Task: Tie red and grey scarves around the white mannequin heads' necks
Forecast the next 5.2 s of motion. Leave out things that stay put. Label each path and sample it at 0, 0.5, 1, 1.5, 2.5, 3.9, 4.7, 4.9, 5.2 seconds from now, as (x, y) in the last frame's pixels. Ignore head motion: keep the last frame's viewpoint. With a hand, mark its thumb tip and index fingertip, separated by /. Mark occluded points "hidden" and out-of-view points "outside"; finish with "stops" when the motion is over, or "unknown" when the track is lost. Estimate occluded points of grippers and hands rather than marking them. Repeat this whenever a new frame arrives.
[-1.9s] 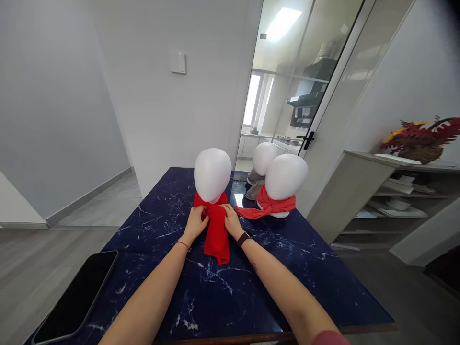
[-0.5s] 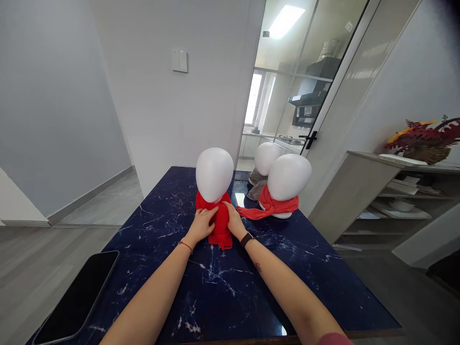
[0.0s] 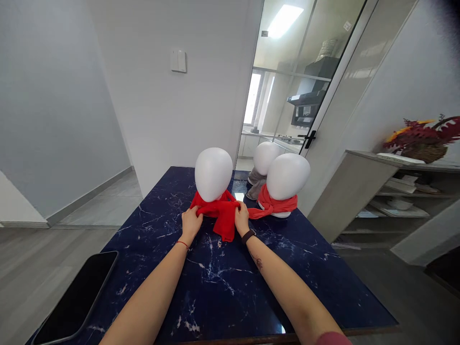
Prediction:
bright red scarf: (219, 213) (213, 211) (211, 211) (212, 213) (213, 211) (212, 213) (210, 218) stops
left hand: (200, 213)/(203, 208) (180, 212)/(173, 202) (205, 214)/(207, 201) (202, 216)/(203, 206) (205, 215)/(211, 207) (207, 213)/(207, 214) (200, 213)/(197, 213) (196, 212)/(193, 213) (203, 215)/(203, 213)
right hand: (237, 206)/(234, 203) (243, 203)/(244, 197) (218, 215)/(218, 203) (218, 220)/(216, 207) (228, 215)/(221, 206) (233, 213)/(228, 199) (220, 212)/(221, 216) (226, 210)/(224, 209) (226, 212)/(225, 205)

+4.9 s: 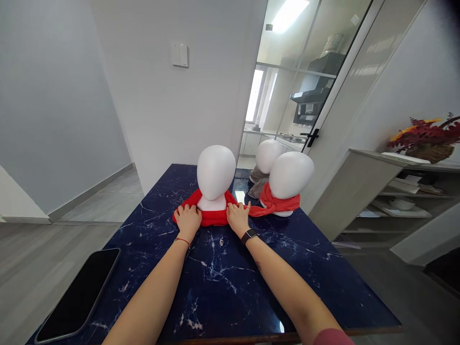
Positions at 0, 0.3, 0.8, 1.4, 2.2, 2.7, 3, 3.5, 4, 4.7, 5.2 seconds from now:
bright red scarf: (211, 217) (214, 218) (212, 221) (212, 219) (208, 219) (206, 215) (204, 209) (197, 205) (201, 177) stops
white mannequin head: (216, 175) (216, 175) (216, 175) (216, 175) (227, 170) (235, 167) (238, 165) (237, 164) (235, 164) (222, 166) (159, 144)
left hand: (198, 210)/(195, 210) (205, 213)/(205, 211) (206, 213)/(202, 211) (204, 212)/(198, 210) (205, 216)/(201, 207) (192, 210)/(195, 204) (211, 217)/(201, 207) (186, 192)/(188, 192) (200, 166)/(195, 164) (196, 207)/(196, 204) (197, 207)/(201, 205)
right hand: (228, 208)/(226, 207) (228, 210)/(227, 204) (219, 215)/(219, 216) (229, 205)/(229, 208) unknown

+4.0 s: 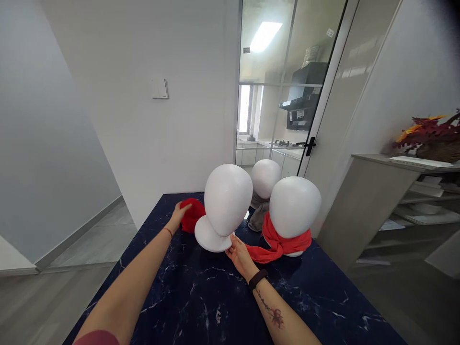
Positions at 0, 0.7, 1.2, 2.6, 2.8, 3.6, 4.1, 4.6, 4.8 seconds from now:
white mannequin head: (226, 205) (211, 210) (138, 189) (163, 192) stops
white mannequin head: (295, 210) (295, 210) (295, 210) (295, 210) (295, 210) (293, 209) (292, 211) (234, 242) (214, 249)
coral red scarf: (282, 243) (282, 243) (282, 243) (282, 243) (282, 243) (279, 247) (280, 248) (267, 286) (253, 325)
left hand: (189, 203)/(184, 201) (184, 261)/(186, 256) (186, 262)/(191, 257) (191, 262)/(198, 259) (191, 265)/(196, 263) (188, 266)/(192, 261) (187, 266)/(191, 262) (204, 282)/(205, 261) (203, 289)/(206, 270)
right hand: (231, 236)/(229, 236) (223, 244)/(222, 241) (156, 213)/(158, 217) unknown

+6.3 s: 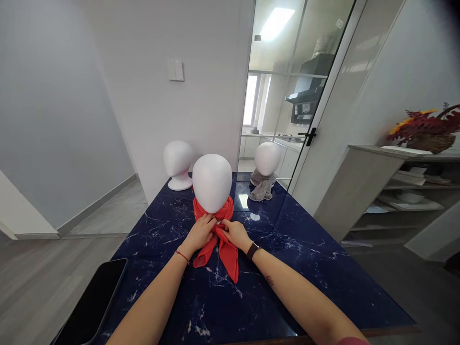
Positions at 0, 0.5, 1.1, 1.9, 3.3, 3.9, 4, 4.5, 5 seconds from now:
left hand: (210, 231)/(219, 227) (213, 227)/(217, 227) (212, 230)/(222, 225) (210, 229)/(214, 227) (204, 220)/(205, 221) (208, 235)/(208, 224) (209, 230)/(207, 223) (193, 220)/(194, 220) (186, 212)/(185, 211)
right hand: (218, 229)/(220, 227) (220, 229)/(222, 228) (218, 229)/(221, 229) (219, 231)/(218, 230) (222, 228)/(222, 229) (221, 228)/(219, 228) (221, 228)/(220, 228) (223, 220)/(227, 230) (251, 209)/(252, 203)

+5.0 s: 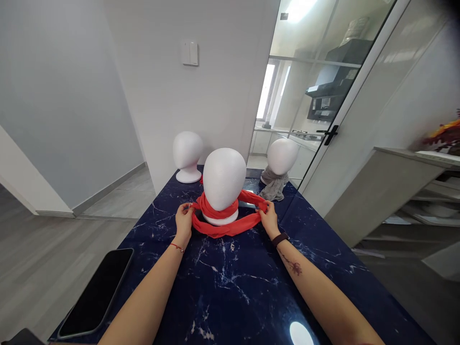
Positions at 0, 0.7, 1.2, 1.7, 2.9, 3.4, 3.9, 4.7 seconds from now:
white mannequin head: (224, 182) (224, 182) (224, 182) (224, 182) (224, 182) (222, 183) (234, 178) (263, 180)
coral red scarf: (224, 222) (224, 223) (224, 226) (225, 227) (222, 225) (223, 226) (223, 233) (213, 216)
left hand: (194, 207)/(192, 205) (207, 216)/(208, 201) (211, 220)/(212, 219) unknown
right hand: (261, 208)/(262, 202) (235, 222)/(234, 206) (233, 222)/(232, 218) (235, 222)/(231, 220) (241, 221)/(238, 215) unknown

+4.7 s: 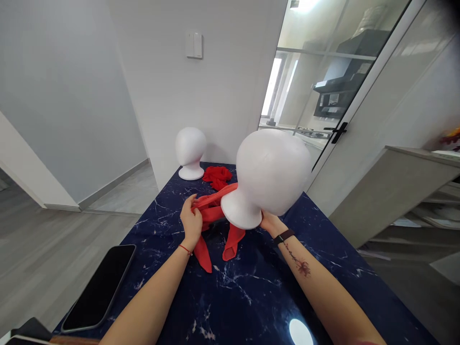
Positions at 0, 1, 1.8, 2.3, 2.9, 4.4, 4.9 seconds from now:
white mannequin head: (267, 178) hidden (178, 175) stops
coral red scarf: (216, 215) (228, 272) (215, 273) (216, 276) (215, 277) (233, 231) (253, 228)
left hand: (194, 210)/(197, 195) (232, 257)/(250, 256) (223, 263)/(236, 269) (230, 262)/(243, 267) (230, 261)/(242, 265) (208, 219)/(211, 208) (210, 208)/(225, 206)

